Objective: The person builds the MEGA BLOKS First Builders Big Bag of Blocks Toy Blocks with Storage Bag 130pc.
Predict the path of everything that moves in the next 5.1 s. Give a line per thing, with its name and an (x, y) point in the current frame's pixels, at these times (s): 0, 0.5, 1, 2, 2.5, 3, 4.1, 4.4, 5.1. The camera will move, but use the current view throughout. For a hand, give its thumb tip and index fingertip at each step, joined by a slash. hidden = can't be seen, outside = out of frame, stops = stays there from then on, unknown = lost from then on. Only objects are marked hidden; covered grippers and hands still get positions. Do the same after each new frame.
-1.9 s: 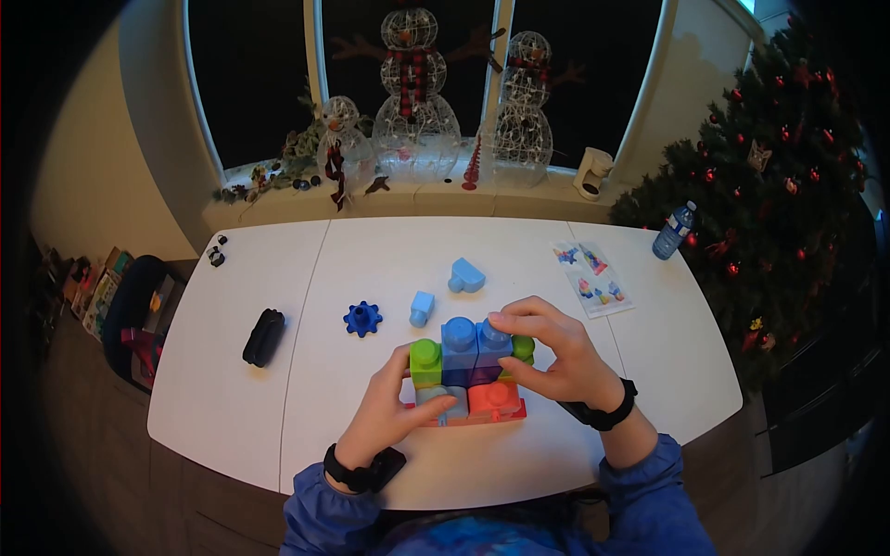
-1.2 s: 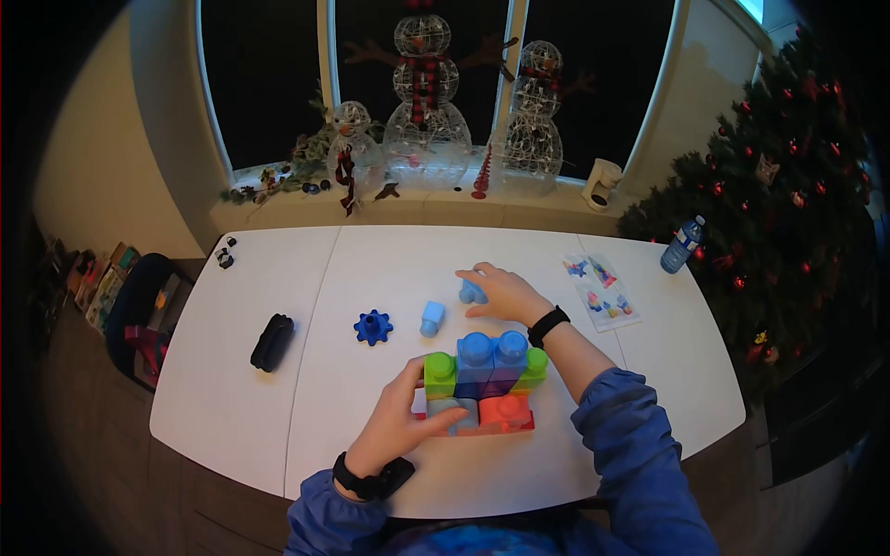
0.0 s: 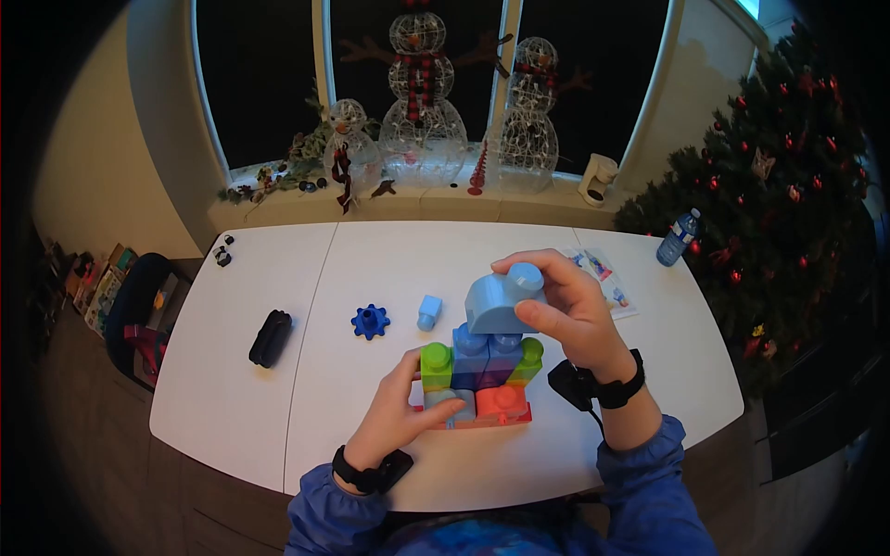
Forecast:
light blue curved block: (501, 302) (488, 330) (486, 289) stops
small light blue single-stud block: (430, 311) (430, 311) (430, 311) (430, 235) (493, 278) (499, 287) (496, 252) stops
dark blue gear piece: (370, 321) (370, 321) (370, 321) (370, 321) (370, 321) (370, 321) (370, 321) (374, 320) (413, 391)
multicolored block structure with red base: (477, 382) (476, 385) (475, 387) (478, 387) (479, 389) (480, 389) (474, 353) stops
left hand: (462, 405)/(440, 351) (461, 402)/(440, 355) (450, 398)/(435, 345) (431, 255)/(432, 220) (488, 306)/(510, 256) (505, 336)/(545, 227) (428, 353)/(411, 301) (373, 321)/(360, 310) (422, 421)/(409, 354)
right hand: (513, 307)/(501, 260) (493, 341)/(481, 296) (510, 355)/(510, 301) (507, 366)/(516, 330) (508, 365)/(515, 331) (508, 365)/(516, 329) (512, 346)/(515, 324) stops

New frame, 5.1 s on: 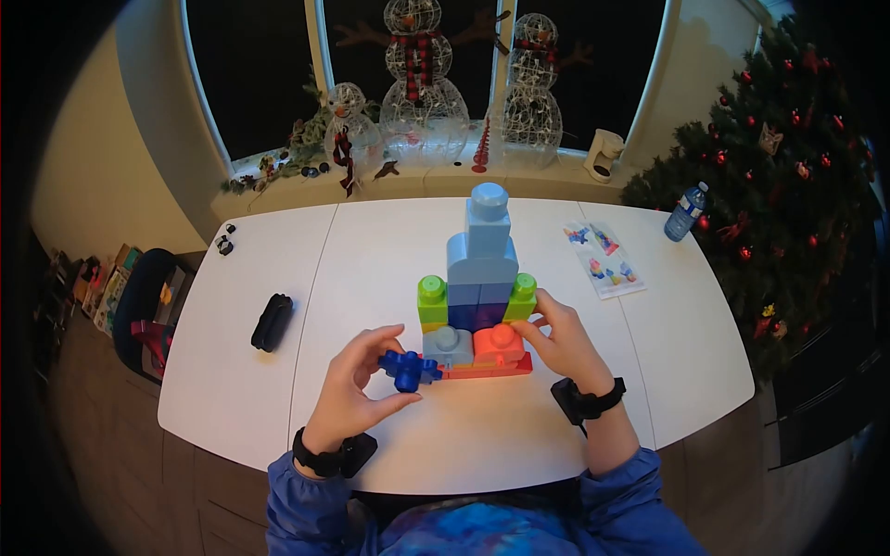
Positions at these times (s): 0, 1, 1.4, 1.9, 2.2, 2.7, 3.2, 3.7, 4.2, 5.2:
dark blue gear piece: (409, 370) (446, 370) (446, 363) (446, 363) (446, 363) (446, 363) (446, 363) (446, 363) (449, 355) (448, 312)
pink gear piece: hidden hidden hidden hidden hidden (526, 368) (499, 367) (498, 360) (499, 354) (498, 311)
multicolored block structure with red base: (474, 329) (475, 327) (474, 327) (473, 327) (473, 327) (472, 327) (474, 327) (474, 326) (473, 323) (473, 282)
left hand: (419, 401)/(404, 332) (449, 389)/(415, 313) (450, 385)/(424, 289) (448, 339)/(437, 278) (462, 323)/(459, 305) (462, 325)/(466, 302) (461, 330)/(470, 287) (462, 327)/(470, 289) (451, 361)/(424, 274) (313, 338)/(260, 267)
right hand: (512, 322)/(514, 297) (512, 322)/(514, 296) (512, 322)/(513, 295) (524, 315)/(518, 293) (510, 322)/(516, 312) (526, 385)/(543, 377) (498, 389)/(510, 381) (493, 383)/(511, 372) (505, 353)/(520, 271) (644, 322)/(671, 262)

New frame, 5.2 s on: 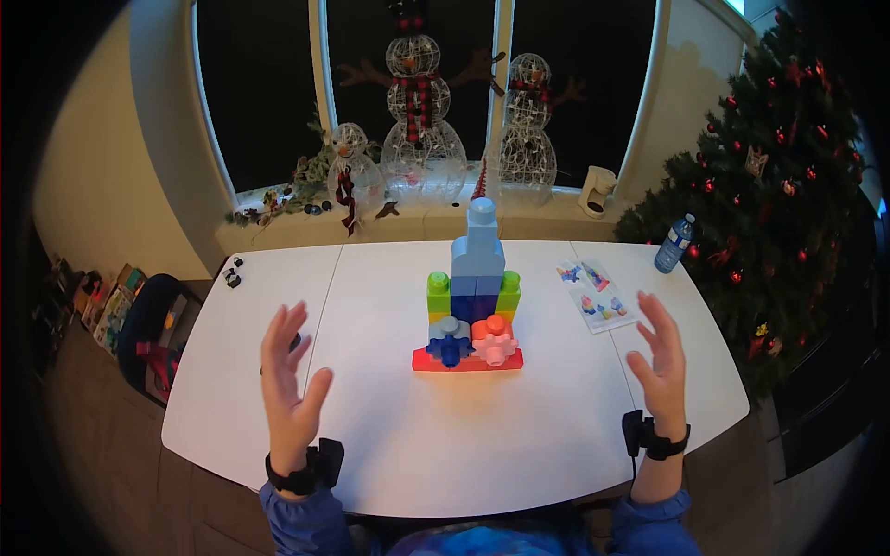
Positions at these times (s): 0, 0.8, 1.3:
left hand: (330, 368)/(281, 303) (141, 426)/(133, 401) (142, 424)/(134, 399)
right hand: (627, 351)/(651, 295) (778, 395)/(791, 369) (775, 392)/(789, 369)

